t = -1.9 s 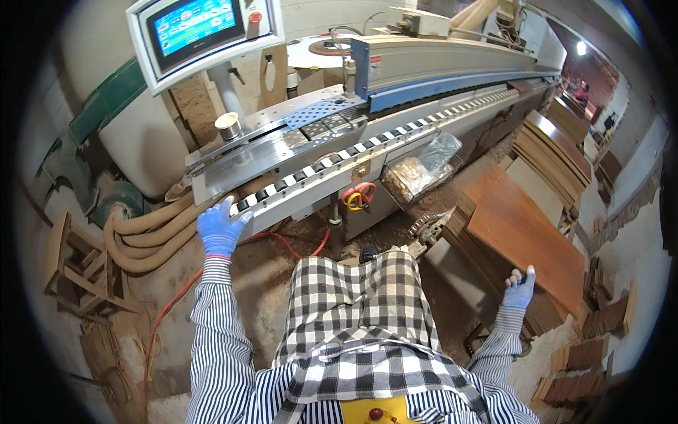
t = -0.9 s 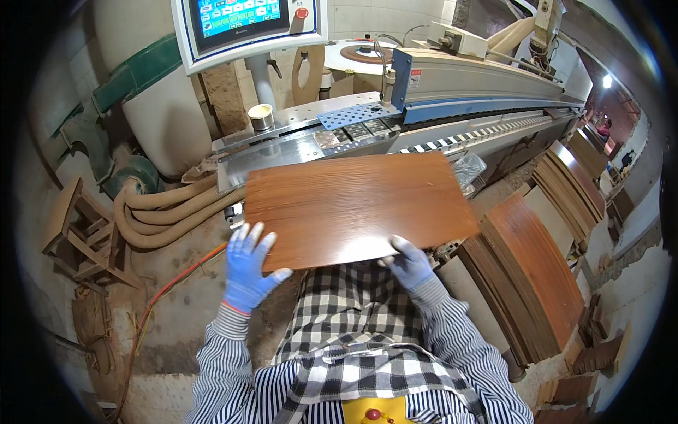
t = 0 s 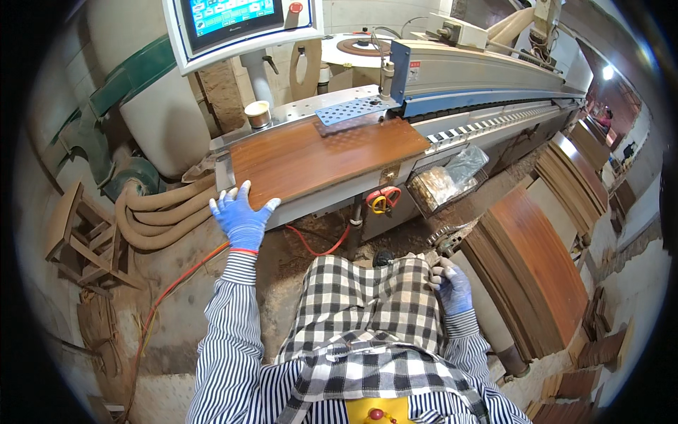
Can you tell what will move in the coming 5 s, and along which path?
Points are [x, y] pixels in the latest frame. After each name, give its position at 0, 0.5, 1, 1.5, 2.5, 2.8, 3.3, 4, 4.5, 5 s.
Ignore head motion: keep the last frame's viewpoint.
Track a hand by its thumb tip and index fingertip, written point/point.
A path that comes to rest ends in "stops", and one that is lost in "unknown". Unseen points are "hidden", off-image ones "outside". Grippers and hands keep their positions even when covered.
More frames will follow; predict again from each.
reddish-brown wooden panel: [328, 157] [536, 114] stops
reddish-brown wooden panel: [541, 254] [545, 263] [543, 263] [538, 260] [413, 214] [330, 192] [305, 165] [308, 165] [311, 166] [336, 154]
left hand: [278, 203]/[245, 185] [280, 200]/[271, 183] [280, 201]/[271, 185] [284, 200]/[273, 184] [319, 266]/[299, 223] [263, 256]/[238, 231] [243, 216]/[218, 201] [227, 221]/[216, 205] [234, 218]/[218, 198] [272, 203]/[251, 183]
right hand: [448, 268]/[440, 260] [483, 219]/[487, 203] [479, 263]/[485, 243] [538, 288]/[530, 288] [457, 256]/[448, 254] [371, 207]/[368, 208] [403, 247]/[393, 238] [397, 288]/[394, 276] [404, 281]/[401, 271] [480, 224]/[483, 205]

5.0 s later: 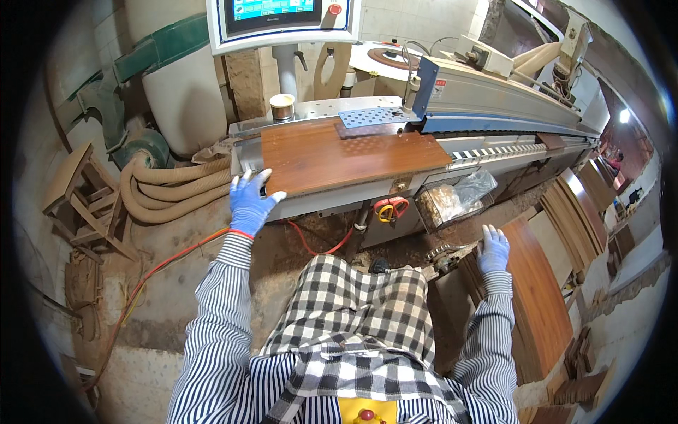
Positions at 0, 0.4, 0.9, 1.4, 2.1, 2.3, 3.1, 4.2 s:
reddish-brown wooden panel: [355, 156] [495, 145] stops
reddish-brown wooden panel: [535, 286] [533, 286] [531, 287] [512, 290] [350, 209] [310, 186] [312, 160] [321, 161]
left hand: [281, 195]/[264, 172] [289, 192]/[276, 176] [290, 190]/[277, 176] [289, 194]/[277, 176] [294, 258]/[276, 223] [261, 236]/[240, 211] [238, 206]/[219, 188] [232, 206]/[217, 186]
right hand: [479, 245]/[485, 227] [477, 272]/[480, 256] [526, 312]/[516, 311] [524, 336]/[515, 334] [400, 240]/[392, 241] [373, 214]/[362, 211] [393, 303]/[391, 292] [393, 304]/[392, 292]

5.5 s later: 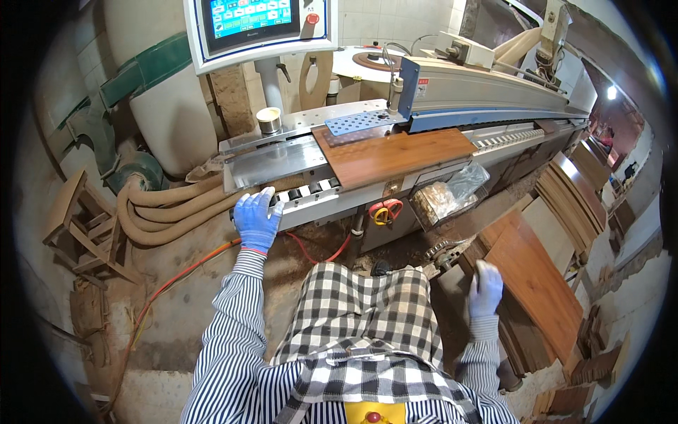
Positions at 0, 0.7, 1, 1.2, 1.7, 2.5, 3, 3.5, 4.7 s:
reddish-brown wooden panel: [533, 276] [516, 282] [515, 283] [507, 278] [373, 216] [308, 172] [309, 173] [310, 173] [380, 158]
reddish-brown wooden panel: [493, 231] [493, 231] [493, 231] [493, 231] [493, 231] [493, 231] [493, 231] [493, 231] [535, 278]
left hand: [281, 205]/[272, 190] [281, 204]/[272, 190] [280, 205]/[272, 190] [280, 212]/[271, 191] [308, 269]/[288, 233] [255, 215]/[233, 196] [234, 222]/[216, 205] [229, 223]/[215, 205] [285, 205]/[274, 187]
right hand: [479, 274]/[481, 262] [507, 301]/[490, 302] [532, 327]/[521, 325] [523, 327]/[517, 325] [417, 254]/[414, 253] [394, 305]/[393, 292] [391, 308]/[389, 296] [390, 308]/[388, 296] [480, 251]/[479, 236]

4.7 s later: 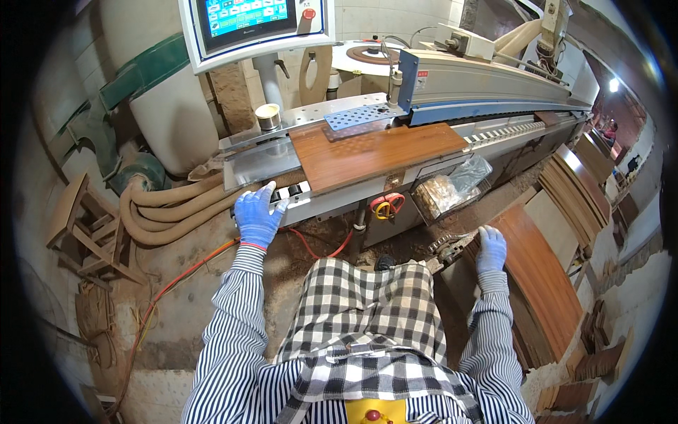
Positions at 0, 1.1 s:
reddish-brown wooden panel: [538, 271] [518, 280]
right hand: [482, 244]/[481, 229] [530, 322]/[519, 320]

